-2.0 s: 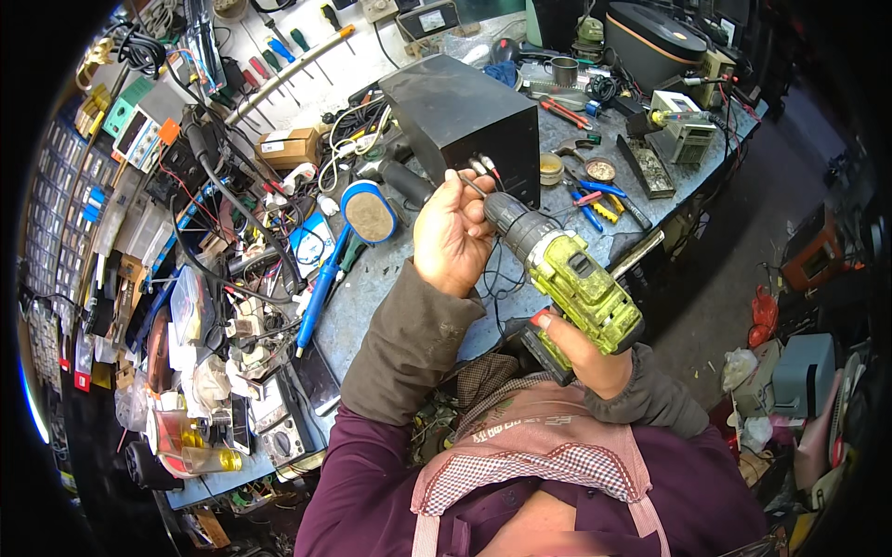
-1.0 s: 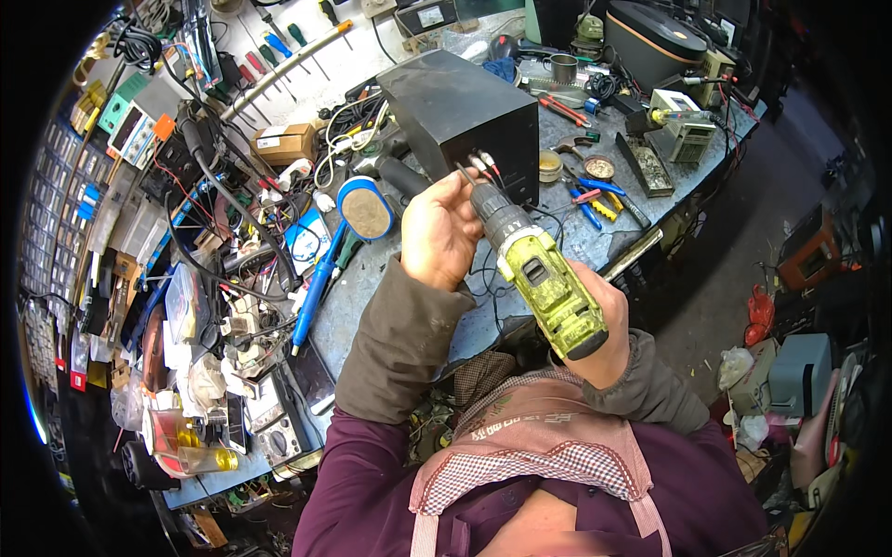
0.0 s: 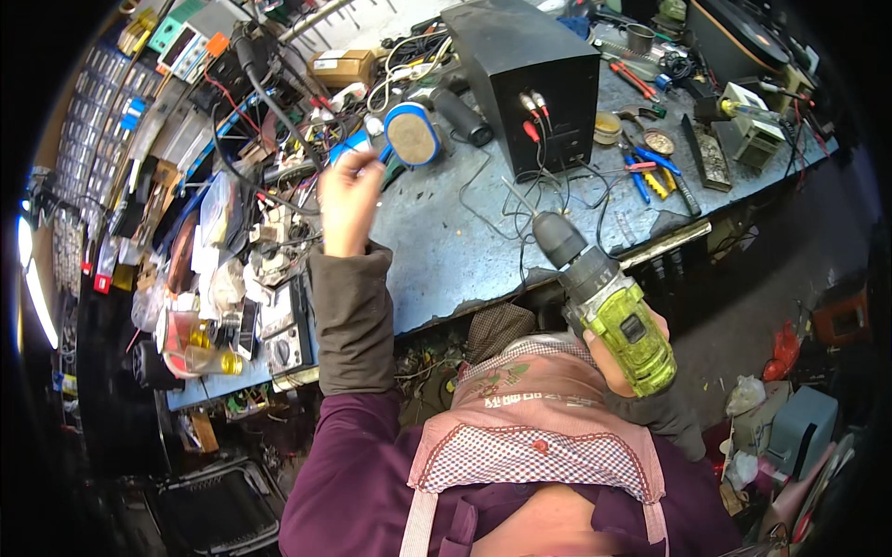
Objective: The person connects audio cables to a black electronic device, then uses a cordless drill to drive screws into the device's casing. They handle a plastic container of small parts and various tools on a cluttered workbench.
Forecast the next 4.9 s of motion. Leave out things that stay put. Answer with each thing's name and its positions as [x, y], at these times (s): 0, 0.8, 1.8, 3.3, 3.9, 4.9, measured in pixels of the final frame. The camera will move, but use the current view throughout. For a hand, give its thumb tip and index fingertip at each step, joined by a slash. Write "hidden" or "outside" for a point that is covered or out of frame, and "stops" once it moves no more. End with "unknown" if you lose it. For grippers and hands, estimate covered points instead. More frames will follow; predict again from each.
green cordless drill: [616, 317] [592, 323] [575, 292] [580, 276] [577, 274] [571, 260]
left hand: [374, 167]/[377, 156] [392, 179]/[396, 182] [501, 147]/[511, 155] [507, 146]/[523, 150] [512, 145]/[525, 149] [491, 154]/[498, 139]
right hand: [590, 336]/[592, 312] [574, 343]/[584, 313] [607, 291]/[606, 252] [609, 273]/[609, 235] [609, 272]/[605, 236] [602, 255]/[601, 225]

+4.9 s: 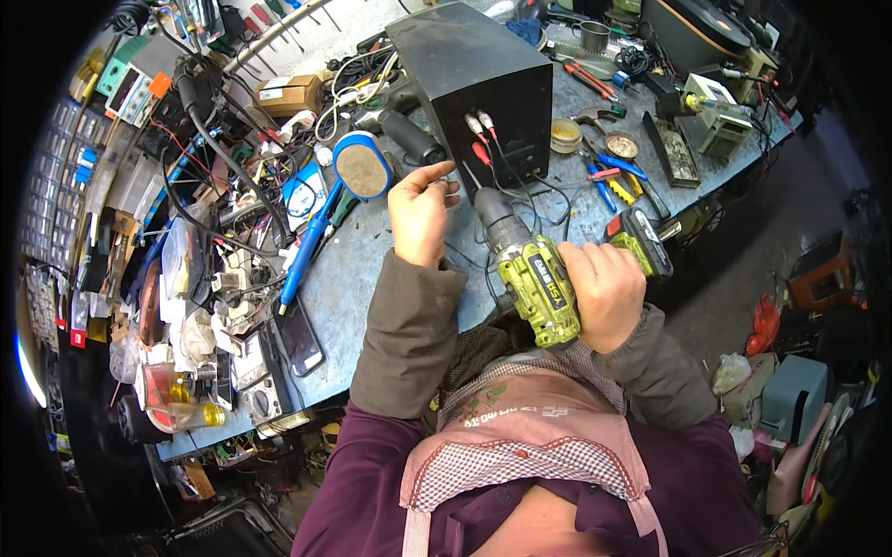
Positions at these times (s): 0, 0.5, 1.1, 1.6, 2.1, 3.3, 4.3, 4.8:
green cordless drill: [537, 285] [584, 381] [610, 341] [570, 300] [555, 298] [545, 294] [607, 323] [612, 320]
left hand: [443, 179]/[450, 162] [365, 234]/[357, 225] [403, 188]/[413, 206] [480, 192]/[494, 198] [473, 191]/[489, 194] [478, 196]/[491, 194] [365, 225]/[356, 220] [345, 221]/[339, 222]
right hand: [568, 276]/[565, 246] [567, 391]/[576, 342] [590, 353]/[606, 321] [601, 288]/[590, 257] [586, 285]/[574, 256] [580, 279]/[566, 250] [595, 346]/[602, 315] [596, 348]/[597, 333]

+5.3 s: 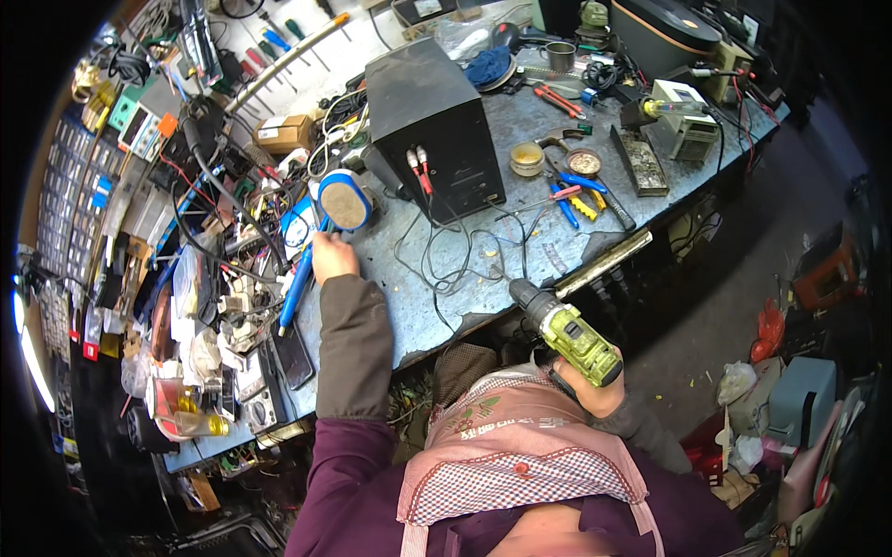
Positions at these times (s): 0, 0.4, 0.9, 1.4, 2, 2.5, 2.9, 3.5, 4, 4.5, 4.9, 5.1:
green cordless drill: [574, 338] [624, 324] [618, 270] [624, 235] [571, 262] [577, 244] [579, 233] [651, 319] [626, 323] [624, 296] [581, 286] [575, 288]
small screw: hidden hidden [511, 149] [492, 149] [495, 130] [494, 128] hidden hidden hidden hidden hidden hidden
small screw: hidden hidden hidden hidden hidden hidden hidden hidden hidden [538, 180] [509, 178] [506, 172]
left hand: [334, 235]/[329, 239] [456, 196]/[454, 182] [497, 136]/[508, 141] [476, 140]/[489, 142] [484, 130]/[505, 130] [487, 135]/[506, 133] [503, 152]/[516, 148] [376, 251]/[371, 247] [397, 229]/[402, 227] [530, 174]/[540, 178] [497, 167]/[509, 174] [497, 163]/[509, 169]
right hand: [560, 368]/[561, 344] [586, 342]/[584, 317] [580, 293]/[584, 275] [586, 280]/[587, 254] [568, 270]/[589, 228] [567, 256]/[583, 228] [570, 247]/[581, 219] [614, 344]/[613, 326] [592, 346]/[591, 323] [599, 312]/[609, 286] [583, 292]/[596, 253] [583, 287]/[591, 245]

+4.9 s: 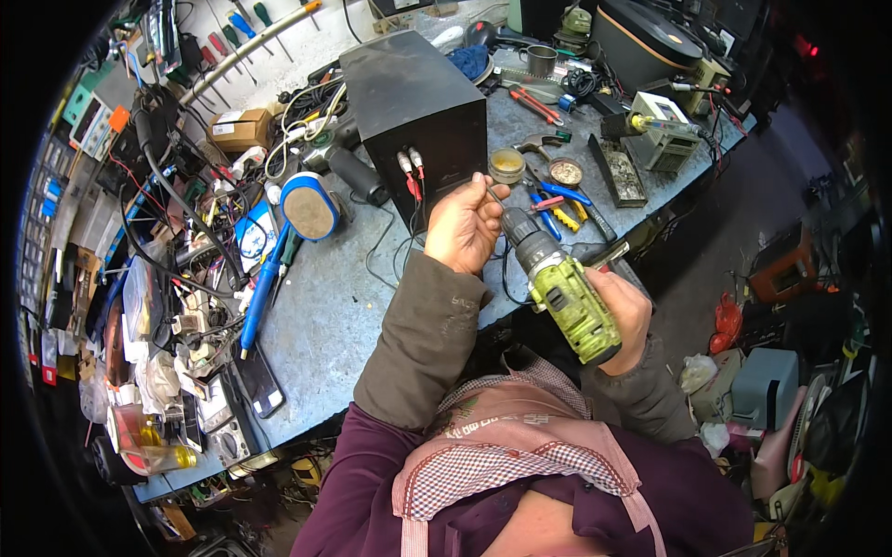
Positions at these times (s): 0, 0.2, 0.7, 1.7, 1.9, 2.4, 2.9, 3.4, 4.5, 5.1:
green cordless drill: [569, 301] [563, 302] [555, 291] [614, 289] [658, 303] [619, 317] [619, 331] [584, 327] [503, 322] [486, 323]
small screw: [486, 185] [484, 178] [480, 168] hidden hidden hidden hidden hidden hidden hidden
small screw: hidden hidden hidden hidden hidden hidden [532, 215] [500, 214] hidden hidden
left hand: [475, 173]/[487, 180] [475, 169]/[487, 176] [477, 171]/[491, 167] [526, 272]/[530, 274] [363, 273]/[365, 267] [348, 280]/[348, 279] [523, 221]/[534, 225] [491, 204]/[500, 209] [439, 229]/[445, 229] [433, 237]/[430, 230]
right hand: [571, 306]/[584, 267] [571, 301]/[579, 259] [566, 292]/[573, 249] [587, 301]/[605, 263] [616, 320]/[628, 289] [582, 337]/[583, 318] [587, 345]/[597, 322] [574, 331]/[591, 302] [537, 311]/[525, 285] [524, 310]/[509, 286]

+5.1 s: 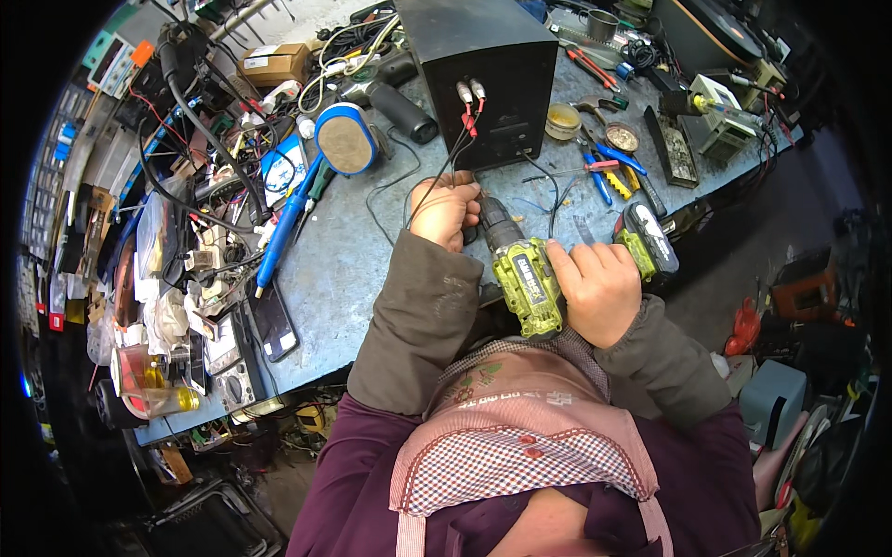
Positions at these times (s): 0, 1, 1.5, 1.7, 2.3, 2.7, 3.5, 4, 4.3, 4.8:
green cordless drill: [527, 281] [566, 333] [582, 345] [593, 347] [613, 339] [595, 332] [612, 321] [640, 233] [636, 214] [629, 197]
black speaker box: [485, 72] [485, 72] [485, 72] [485, 72] [485, 72] [492, 64] [484, 51] [464, 16] [468, 22] [475, 17]
audio cable with red and white plugs: [471, 103] [471, 103] [471, 103] [471, 103] [471, 103] [471, 103] [462, 45] outside outside outside
small screw: hidden [494, 200] [499, 219] [500, 227] hidden hidden hidden hidden hidden hidden
left hand: [478, 184]/[474, 178] [488, 187]/[492, 184] [486, 214]/[494, 213] [487, 225]/[494, 221] [454, 173]/[419, 135] [439, 74]/[417, 38] outside outside outside outside
right hand: [568, 273]/[556, 245] [565, 343]/[589, 298] [562, 356]/[583, 322] [567, 362]/[575, 339] [588, 348]/[594, 330] [575, 347]/[586, 323] [584, 344]/[588, 325] [600, 273]/[601, 251] [595, 249]/[596, 245] [585, 227]/[583, 224]

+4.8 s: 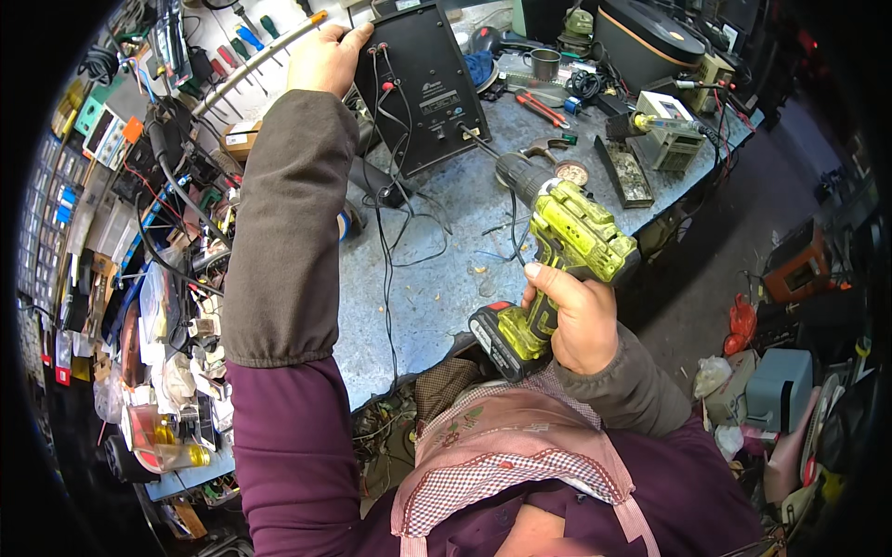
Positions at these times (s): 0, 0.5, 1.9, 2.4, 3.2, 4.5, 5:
green cordless drill: [571, 234] [564, 228] [543, 206] [545, 196] [547, 179] [634, 211] [627, 177]
black speaker box: [418, 86] [420, 87] [424, 81] [421, 77] [421, 77] [436, 101] [441, 85]
audio cable with red and white plugs: [382, 67] [384, 68] [392, 67] [388, 61] [388, 62] [428, 122] hidden
left hand: [369, 27]/[353, 36] [370, 29]/[351, 34] [377, 29]/[361, 35] [376, 24]/[357, 31] [376, 26]/[357, 32] [408, 92]/[385, 79] [485, 131]/[473, 111]
right hand: [534, 270]/[533, 267] [521, 262]/[523, 253] [504, 224]/[500, 209] [509, 214]/[502, 199] [504, 208]/[504, 195] [584, 237]/[586, 221] [589, 208]/[590, 192]

